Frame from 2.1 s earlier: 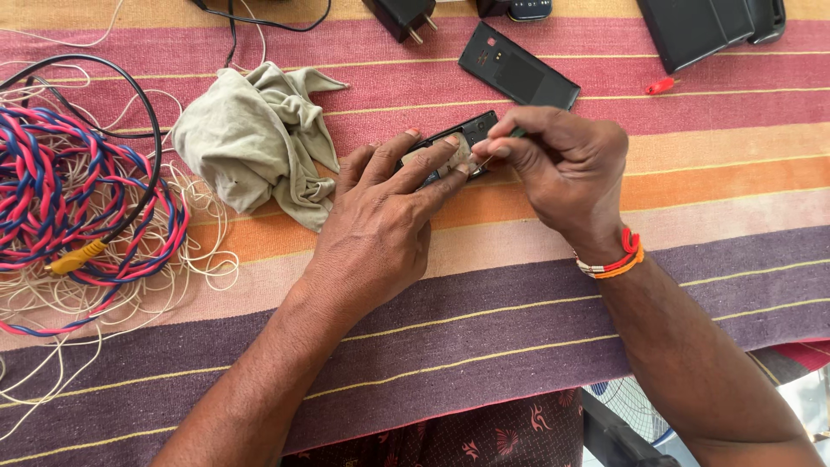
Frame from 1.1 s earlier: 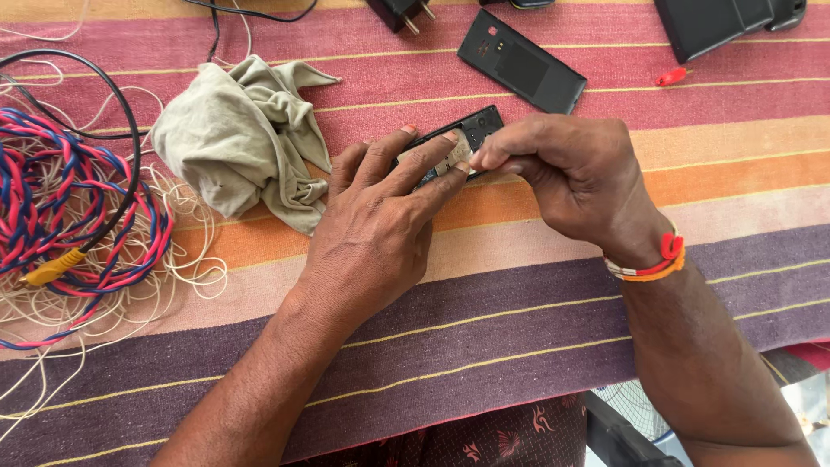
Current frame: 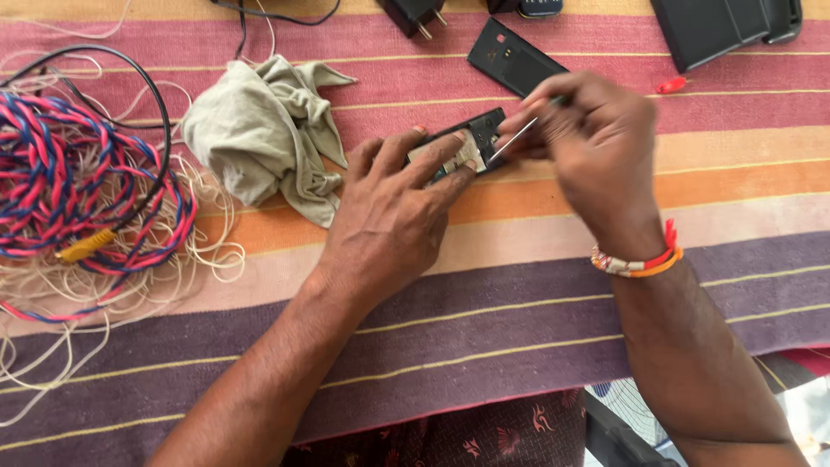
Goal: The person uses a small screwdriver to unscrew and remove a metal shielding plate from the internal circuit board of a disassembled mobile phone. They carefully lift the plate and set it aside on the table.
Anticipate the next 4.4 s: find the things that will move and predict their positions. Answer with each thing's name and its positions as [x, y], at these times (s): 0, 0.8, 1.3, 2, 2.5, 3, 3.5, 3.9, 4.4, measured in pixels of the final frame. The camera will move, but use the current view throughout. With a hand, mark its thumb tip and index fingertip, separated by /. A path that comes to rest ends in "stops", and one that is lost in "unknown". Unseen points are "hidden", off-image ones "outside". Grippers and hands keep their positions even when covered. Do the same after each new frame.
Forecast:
black phone with exposed circuit board: [456, 148] [447, 181] [458, 198] [454, 218] [447, 213] [450, 189] [454, 186] stops
small green-handled screwdriver: [527, 127] [535, 153] [532, 141] [523, 181] [505, 194] [512, 152] [521, 164] [526, 167] [516, 168]
small red clip: [672, 86] [676, 76] [645, 90] stops
left hand: [439, 206]/[471, 165] [407, 191]/[456, 140] [424, 204]/[416, 162] [422, 261]/[444, 172] [422, 249]/[443, 207] [443, 231]/[440, 184] [443, 236]/[442, 194] stops
right hand: [536, 94]/[528, 100] [702, 77]/[691, 65] [516, 154]/[542, 120] [511, 175]/[519, 151] [497, 194]/[500, 168] [508, 140]/[518, 118] [512, 165]/[510, 151] [506, 168]/[508, 156] [498, 173]/[501, 159]

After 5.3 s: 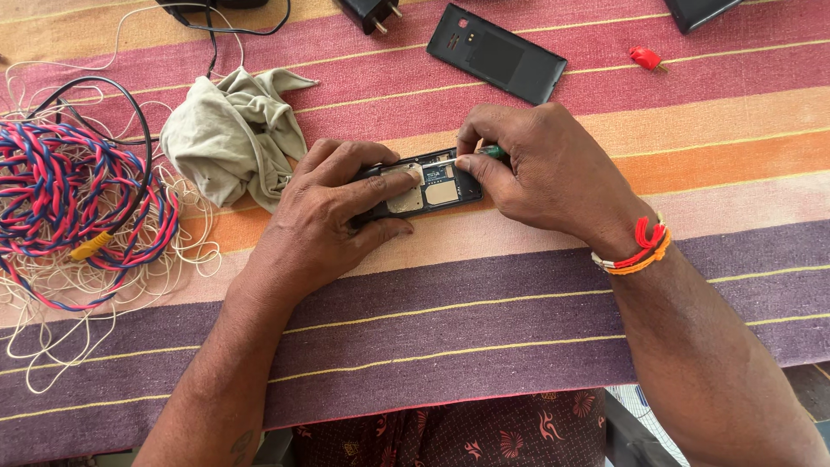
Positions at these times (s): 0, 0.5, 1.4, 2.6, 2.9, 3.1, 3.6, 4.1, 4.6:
small green-handled screwdriver: [464, 157] [464, 157] [458, 158] [455, 157] [465, 147] [461, 139] [420, 171] [423, 166] [437, 151]
left hand: [408, 234]/[414, 181] [410, 233]/[417, 180] [401, 228]/[413, 182] [404, 226]/[414, 179] [414, 225]/[407, 198] [409, 233]/[404, 193] [408, 226]/[404, 201] [403, 221]/[399, 199] [405, 215]/[404, 194]
right hand: [464, 161]/[466, 152] [468, 163]/[470, 151] [459, 161]/[465, 153] [460, 158]/[467, 151] [475, 144]/[468, 139] [462, 137]/[461, 130] [434, 166]/[425, 163] [432, 159]/[420, 153] [450, 158]/[424, 152]

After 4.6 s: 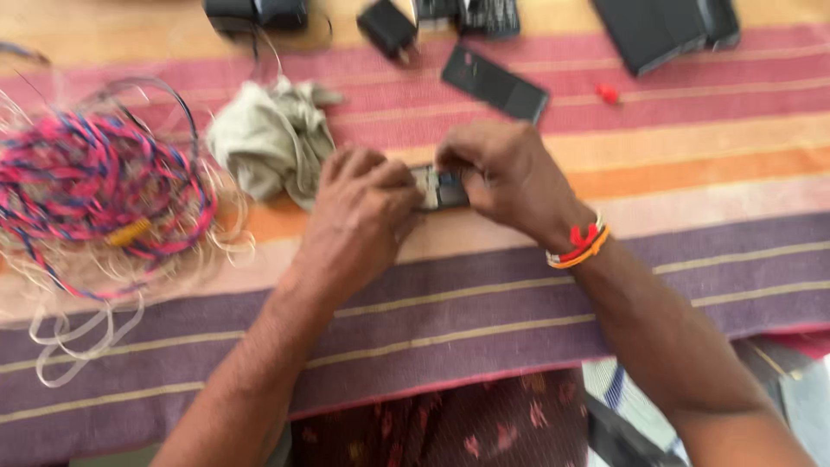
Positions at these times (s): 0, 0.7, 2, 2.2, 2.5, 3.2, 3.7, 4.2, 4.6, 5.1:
black phone with exposed circuit board: [428, 188] [430, 184] [442, 183] [440, 183] [440, 184] [444, 187] [442, 184] [446, 182] [450, 184] [456, 182]
small green-handled screwdriver: [460, 158] [479, 139] [467, 160] [464, 161] [465, 163] [466, 164] [466, 165] [461, 157] [451, 156] hidden
left hand: [423, 216]/[422, 198] [383, 194]/[415, 183] [416, 203]/[431, 184] [417, 205]/[434, 176] [416, 201]/[434, 183] [404, 202]/[435, 193] [412, 200]/[433, 185] [414, 200]/[437, 182] [418, 198]/[439, 185] [421, 197]/[448, 184]
right hand: [464, 167]/[445, 160] [468, 142]/[453, 102] [462, 165]/[462, 155] [454, 165]/[457, 154] [456, 163]/[458, 158] [465, 168]/[464, 164] [464, 166]/[462, 159] [464, 149]/[475, 156] [466, 155]/[460, 178] [472, 152]/[474, 170]

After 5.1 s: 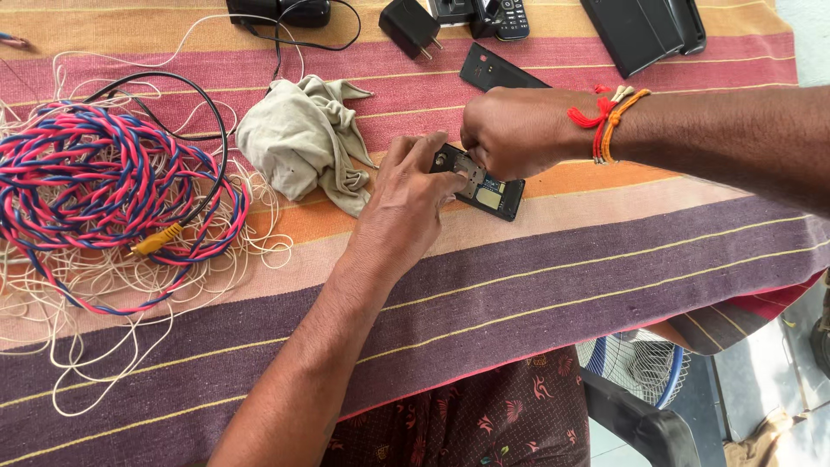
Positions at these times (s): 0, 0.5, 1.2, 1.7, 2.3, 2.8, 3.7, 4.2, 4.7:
black phone with exposed circuit board: [475, 180] [470, 178] [471, 178] [470, 164] [466, 168] [461, 172] [447, 172] [460, 175] [454, 175]
small green-handled screwdriver: hidden hidden [486, 148] [526, 128] [530, 122] [515, 141] [523, 137] [491, 162] [484, 166]
left hand: [440, 195]/[467, 182] [435, 195]/[464, 179] [435, 197]/[458, 185] [458, 202]/[456, 160] [455, 220]/[447, 149] [437, 209]/[460, 149] [446, 192]/[441, 142] [444, 216]/[456, 202] [444, 210]/[449, 203]
right hand: [489, 151]/[487, 168] [506, 162]/[492, 149] [495, 153]/[495, 150] [514, 129]/[509, 115] [519, 122]/[521, 113] [508, 144]/[505, 142] [502, 138]/[507, 131] [480, 170]/[486, 147] [469, 174]/[479, 151]

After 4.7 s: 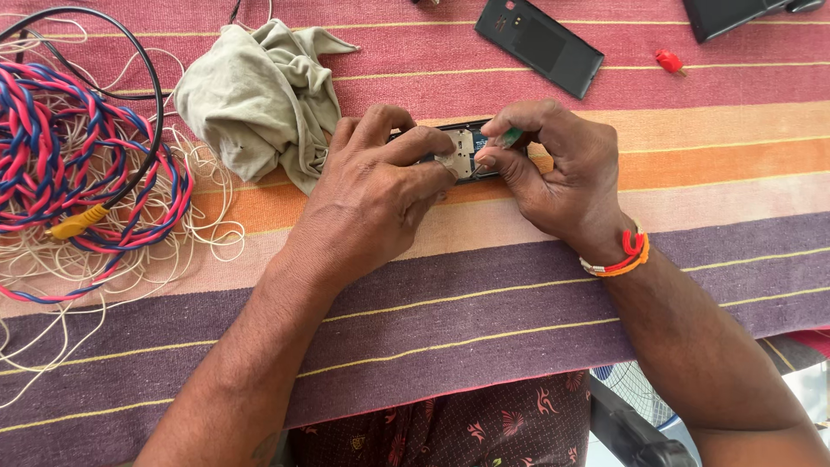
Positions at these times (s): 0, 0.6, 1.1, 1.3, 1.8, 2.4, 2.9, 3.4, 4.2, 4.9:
small green-handled screwdriver: [498, 145] [500, 142] [500, 142] [500, 142] [499, 142] [503, 134] [486, 147] [483, 154] [497, 142] [454, 173]
left hand: [441, 197]/[448, 189] [442, 194]/[452, 183] [439, 191]/[449, 185] [441, 192]/[453, 183] [439, 194]/[449, 185] [442, 194]/[447, 164] [441, 203]/[446, 161] [445, 206]/[454, 159] [439, 201]/[445, 162] [438, 201]/[443, 160]
right hand: [478, 154]/[494, 125] [483, 140]/[505, 121] [469, 158]/[483, 148] [478, 148]/[490, 146] [479, 136]/[497, 126] [491, 120]/[509, 114] [464, 150]/[487, 132] [468, 160]/[476, 149] [486, 139]/[499, 132] [464, 163]/[471, 159]

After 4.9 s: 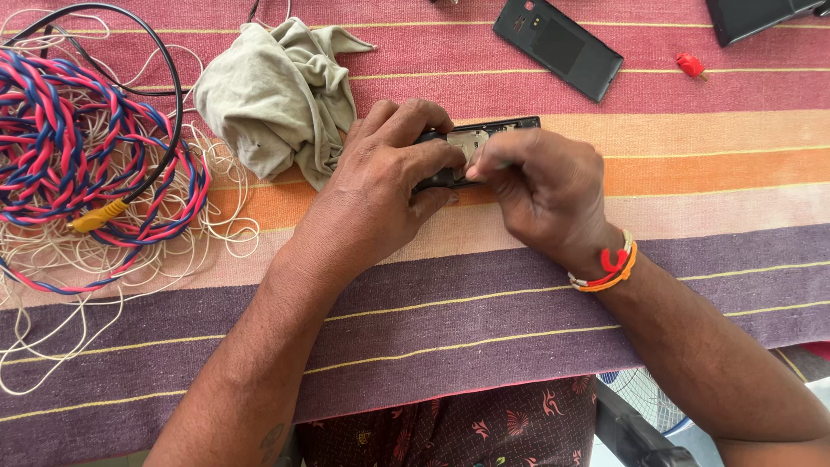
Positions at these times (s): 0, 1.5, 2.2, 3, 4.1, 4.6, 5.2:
black phone with exposed circuit board: [476, 153] [475, 151] [473, 148] [480, 150] [467, 169] [486, 131] [483, 127]
small green-handled screwdriver: [467, 175] [482, 155] hidden hidden [566, 116] [553, 112] [546, 125]
left hand: [450, 203]/[456, 162] [445, 199]/[456, 164] [448, 197]/[456, 162] [455, 199]/[464, 150] [437, 132]/[431, 94] [469, 182]/[482, 106] [461, 184]/[468, 125]
right hand: [477, 165]/[485, 161] [497, 136]/[498, 145] [482, 158]/[482, 166] [483, 159]/[500, 149] [564, 96]/[572, 75] [536, 111]/[551, 94] [531, 130]/[536, 109]

